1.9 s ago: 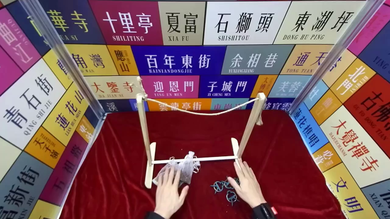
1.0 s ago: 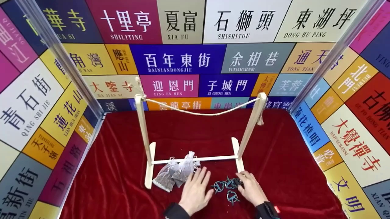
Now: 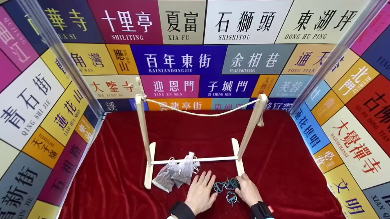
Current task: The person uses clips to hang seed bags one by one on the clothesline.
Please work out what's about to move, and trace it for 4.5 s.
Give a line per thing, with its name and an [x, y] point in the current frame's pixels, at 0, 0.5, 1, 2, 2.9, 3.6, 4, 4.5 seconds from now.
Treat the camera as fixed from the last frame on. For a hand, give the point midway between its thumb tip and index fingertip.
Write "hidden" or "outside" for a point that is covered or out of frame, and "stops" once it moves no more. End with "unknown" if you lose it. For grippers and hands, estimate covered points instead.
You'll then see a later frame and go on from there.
dark green plastic clip: [235, 182] [232, 175] [217, 174] [210, 177] [217, 165] [219, 165] [220, 164] [227, 145]
white mesh seed bag: [185, 169] [185, 169] [185, 169] [185, 169] [190, 162] [190, 166] [190, 169] [197, 153]
left hand: [219, 181] [216, 176] [214, 168] [210, 172] [195, 155] [194, 158] [192, 162] [198, 144]
right hand: [240, 180] [238, 173] [223, 173] [218, 172] [226, 162] [227, 161] [228, 159] [238, 144]

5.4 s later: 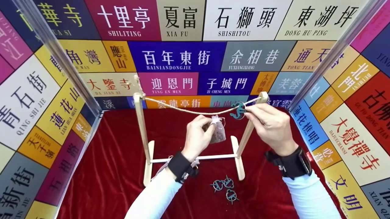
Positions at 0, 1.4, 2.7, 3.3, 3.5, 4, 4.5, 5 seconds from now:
dark green plastic clip: [238, 111] [231, 115] stops
white mesh seed bag: [218, 130] [224, 126] stops
left hand: [218, 121] [226, 113] [187, 141] [191, 159] [195, 162] [217, 175] [221, 179] [219, 178]
right hand: [248, 109] [238, 112] [236, 145] [231, 161] [231, 164] [236, 177] [237, 190] [238, 189]

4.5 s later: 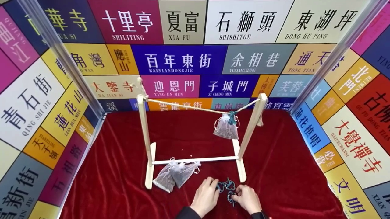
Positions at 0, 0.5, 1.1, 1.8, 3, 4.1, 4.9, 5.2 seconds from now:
dark green plastic clip: [232, 197] [232, 198] [228, 189] [214, 185] [210, 179] [216, 180] [217, 174] [219, 162]
left hand: [222, 181] [220, 180] [217, 175] [217, 177] [213, 174] [196, 165] [193, 167] [197, 160]
right hand: [238, 192] [239, 191] [234, 183] [219, 178] [218, 174] [223, 174] [224, 168] [227, 158]

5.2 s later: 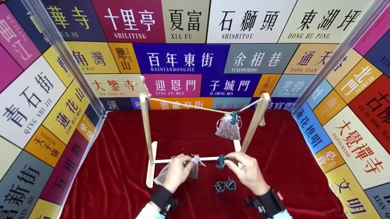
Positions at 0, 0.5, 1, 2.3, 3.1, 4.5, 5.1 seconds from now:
dark green plastic clip: [221, 162] [227, 134] [228, 113] [219, 116] [219, 119] stops
white mesh seed bag: [194, 168] [203, 149] [209, 133] [214, 130] [215, 132] [211, 131] [211, 131]
left hand: [198, 159] [207, 139] [213, 122] [217, 118] [216, 120] [195, 159] [215, 172]
right hand: [229, 157] [236, 131] [236, 110] [225, 109] [239, 115] [234, 165] [237, 172]

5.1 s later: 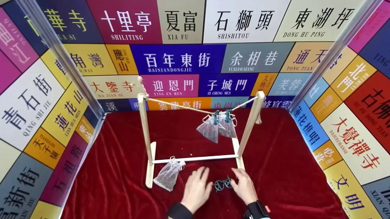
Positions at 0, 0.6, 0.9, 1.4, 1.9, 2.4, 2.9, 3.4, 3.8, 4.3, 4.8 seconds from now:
dark green plastic clip: [229, 183] [229, 182] [231, 180] [219, 169] [212, 172] [208, 176] [207, 177] [208, 174] stops
left hand: [213, 171] [219, 175] [216, 174] [216, 170] [215, 173] [210, 174] [207, 173] [189, 162] [188, 164] [186, 166] [181, 166]
right hand: [236, 170] [232, 178] [233, 178] [222, 168] [217, 171] [216, 172] [216, 173] [216, 170] stops

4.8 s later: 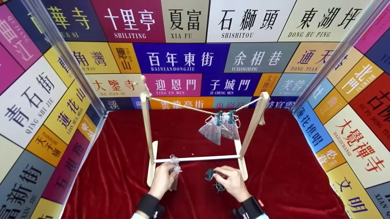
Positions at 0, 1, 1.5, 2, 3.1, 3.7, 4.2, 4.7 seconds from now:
dark green plastic clip: [210, 175] [210, 149] [213, 123] [211, 113] [206, 118] stops
white mesh seed bag: [174, 173] [186, 163] [195, 143] [199, 133] stops
left hand: [183, 166] [193, 149] [202, 129] [203, 119] [202, 112] [200, 113] [197, 120] [189, 132]
right hand: [217, 170] [221, 147] [223, 121] [219, 109] [212, 112] [212, 115] [214, 116] [232, 134]

